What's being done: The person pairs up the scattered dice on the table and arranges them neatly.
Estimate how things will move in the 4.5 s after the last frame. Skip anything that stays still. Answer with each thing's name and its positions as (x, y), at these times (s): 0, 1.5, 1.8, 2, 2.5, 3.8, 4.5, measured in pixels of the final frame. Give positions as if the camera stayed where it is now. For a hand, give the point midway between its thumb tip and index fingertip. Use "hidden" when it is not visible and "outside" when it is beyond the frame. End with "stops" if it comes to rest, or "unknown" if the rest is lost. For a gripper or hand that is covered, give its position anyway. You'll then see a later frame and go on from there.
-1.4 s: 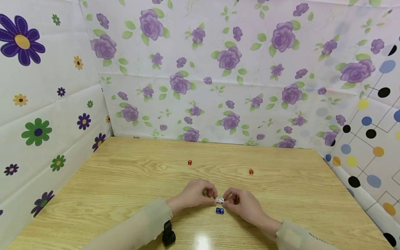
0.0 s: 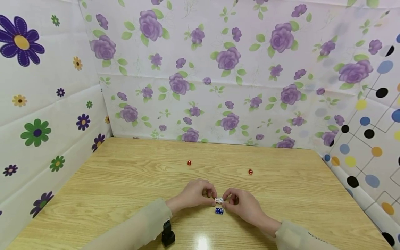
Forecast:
red die: (189, 163) (189, 163) (189, 163) (189, 162) (189, 162) (194, 168) (207, 183)
left hand: (213, 199) (185, 159) (187, 159) (187, 160) (187, 162) (192, 168) (204, 182)

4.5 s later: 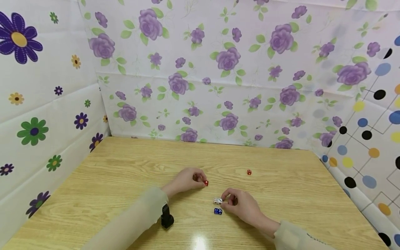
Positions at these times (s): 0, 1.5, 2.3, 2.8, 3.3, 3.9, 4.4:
red die: (206, 183) (215, 190) stops
left hand: (203, 182) (211, 189) stops

